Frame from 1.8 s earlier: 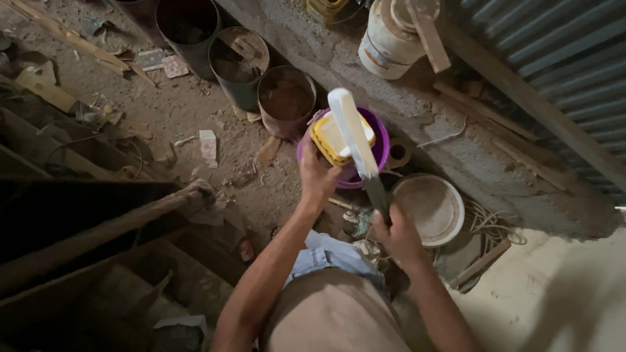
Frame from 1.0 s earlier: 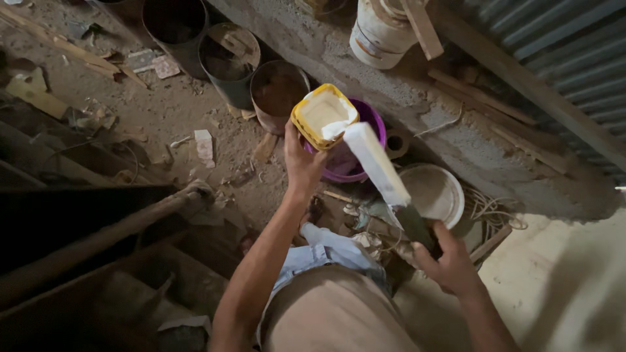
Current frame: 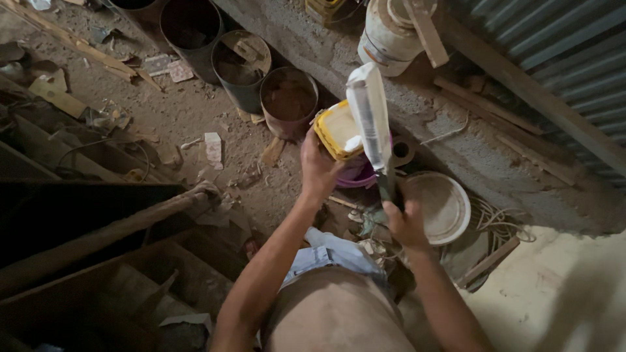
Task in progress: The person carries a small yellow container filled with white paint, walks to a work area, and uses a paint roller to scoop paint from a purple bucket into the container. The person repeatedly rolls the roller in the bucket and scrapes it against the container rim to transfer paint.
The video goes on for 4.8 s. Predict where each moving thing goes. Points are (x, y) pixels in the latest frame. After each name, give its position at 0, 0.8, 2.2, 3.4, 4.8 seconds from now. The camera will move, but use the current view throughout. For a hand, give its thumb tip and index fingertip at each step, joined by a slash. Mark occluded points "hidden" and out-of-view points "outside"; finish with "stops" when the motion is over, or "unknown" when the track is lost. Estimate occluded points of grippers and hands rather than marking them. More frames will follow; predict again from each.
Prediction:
small yellow square container: (339, 132) (343, 136) (330, 147) (322, 141) (318, 136)
long flat paint-coated stick: (378, 152) (369, 166) (389, 192) (359, 185) (390, 201)
left hand: (350, 157)/(322, 120) (355, 154)/(326, 121) (341, 169)/(309, 136) (336, 160)/(303, 132) (330, 154)/(294, 126)
right hand: (387, 203)/(386, 181) (381, 211)/(393, 193) (395, 242)/(399, 219) (376, 225)/(382, 213) (426, 245)/(430, 230)

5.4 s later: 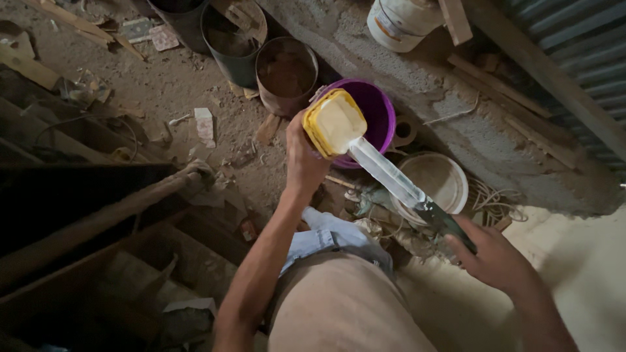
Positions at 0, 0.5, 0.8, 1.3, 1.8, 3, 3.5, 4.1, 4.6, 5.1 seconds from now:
small yellow square container: (335, 124) (334, 126) (322, 117) (307, 122) (297, 137) (291, 136) (290, 125) (299, 121) (342, 123) (347, 114)
long flat paint-coated stick: (409, 195) (416, 200) (401, 156) hidden hidden (367, 165) (359, 158) (365, 147) (394, 141) (365, 124)
left hand: (341, 146)/(308, 111) (337, 149)/(307, 112) (335, 136)/(302, 109) (320, 130)/(294, 120) (306, 142)/(285, 134) (305, 154)/(279, 135) (303, 141)/(282, 125) (311, 140)/(288, 118) (350, 145)/(327, 116) (359, 130)/(330, 98)
right hand: (449, 238)/(445, 218) (460, 236)/(453, 216) (425, 197)/(437, 180) (358, 135)/(360, 136) (338, 134)/(341, 135) (367, 198)/(380, 194) (349, 191)/(347, 189) (371, 175)/(382, 175) (386, 190)/(385, 181) (378, 182)/(390, 166)

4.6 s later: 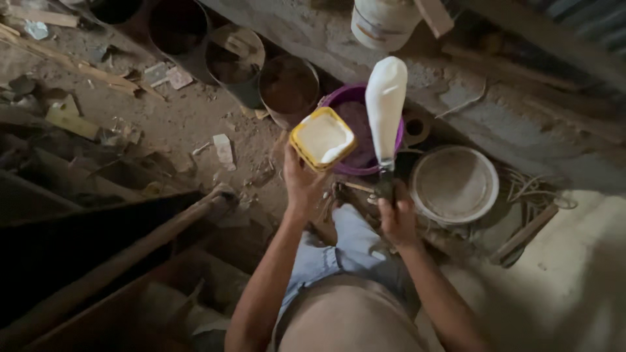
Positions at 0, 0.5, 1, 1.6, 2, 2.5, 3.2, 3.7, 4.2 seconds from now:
small yellow square container: (322, 139) (322, 130) (319, 118) (321, 117) (323, 116) (337, 115) (343, 123) (335, 111) (339, 110)
long flat paint-coated stick: (385, 147) (344, 137) (379, 177) (411, 188) (399, 176) (400, 158) (373, 138) (388, 174) (415, 190)
left hand: (334, 160)/(305, 134) (338, 145)/(302, 117) (333, 138)/(294, 111) (331, 143)/(296, 114) (339, 137)/(305, 109) (351, 135)/(312, 106) (358, 142)/(322, 113) (342, 137)/(309, 105) (350, 135)/(314, 105)
right hand: (383, 200)/(384, 190) (366, 195)/(378, 176) (411, 232)/(427, 209) (453, 255)/(473, 225) (424, 235)/(415, 226) (432, 219)/(408, 225) (381, 186)/(384, 177) (412, 225)/(422, 211) (443, 245)/(451, 223)

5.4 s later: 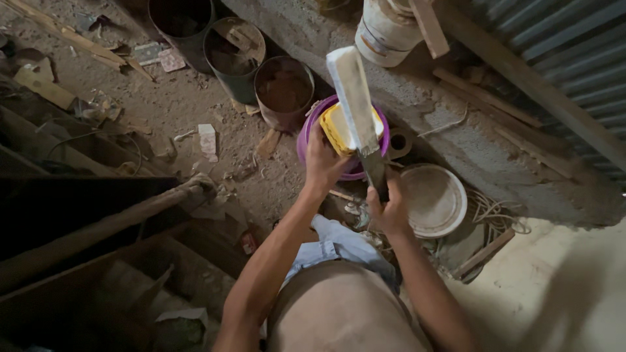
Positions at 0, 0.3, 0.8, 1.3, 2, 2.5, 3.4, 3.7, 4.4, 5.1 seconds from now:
small yellow square container: (344, 128) (344, 126) (344, 121) (341, 118) (342, 118) (345, 120) (340, 129) (335, 119) (330, 117) (327, 117)
long flat paint-coated stick: (364, 132) (366, 155) (378, 177) (392, 192) (403, 197) (407, 180) (370, 159) (377, 179) (400, 189) (408, 189)
left hand: (359, 145)/(331, 115) (356, 150)/(326, 116) (355, 141)/(324, 109) (348, 141)/(317, 109) (349, 136)/(320, 106) (354, 141)/(324, 109) (356, 149)/(322, 117) (343, 142)/(311, 111) (341, 139)/(308, 108) (342, 137)/(304, 109)
right hand: (371, 186)/(379, 165) (381, 207)/(389, 188) (400, 229)/(412, 206) (420, 242)/(431, 216) (439, 250)/(449, 224) (422, 231)/(407, 222) (382, 208)/(391, 208) (399, 225)/(405, 218) (438, 237)/(441, 217) (451, 236)/(452, 209)

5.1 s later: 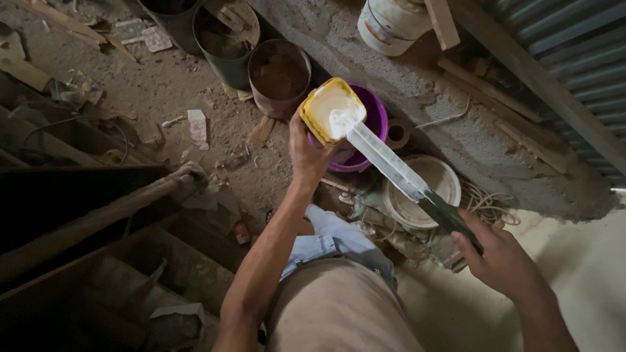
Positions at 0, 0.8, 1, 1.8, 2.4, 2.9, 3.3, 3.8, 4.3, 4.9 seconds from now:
small yellow square container: (332, 111) (335, 113) (333, 116) (306, 105) (319, 136) (321, 139) (326, 115) (308, 112) (317, 98) (258, 77)
long flat paint-coated stick: (413, 188) (420, 188) (417, 187) (362, 134) hidden hidden hidden hidden hidden hidden
round white bucket lid: (422, 192) (422, 192) (422, 192) (422, 192) (422, 192) (423, 197) (434, 191) (345, 123) (348, 126) (275, 94)
left hand: (347, 133)/(307, 103) (349, 134)/(312, 100) (342, 133)/(311, 104) (317, 123)/(294, 105) (328, 147)/(304, 130) (325, 161)/(305, 137) (338, 133)/(311, 109) (324, 132)/(291, 109) (331, 120)/(293, 88) (277, 100)/(230, 65)
right hand: (456, 236)/(457, 209) (467, 237)/(469, 199) (464, 231)/(467, 197) (377, 155)/(375, 150) (346, 137)/(353, 130) (409, 217)/(403, 225) (413, 223)/(411, 228) (362, 156)/(365, 161) (363, 149)/(369, 151) (264, 54)/(238, 37)

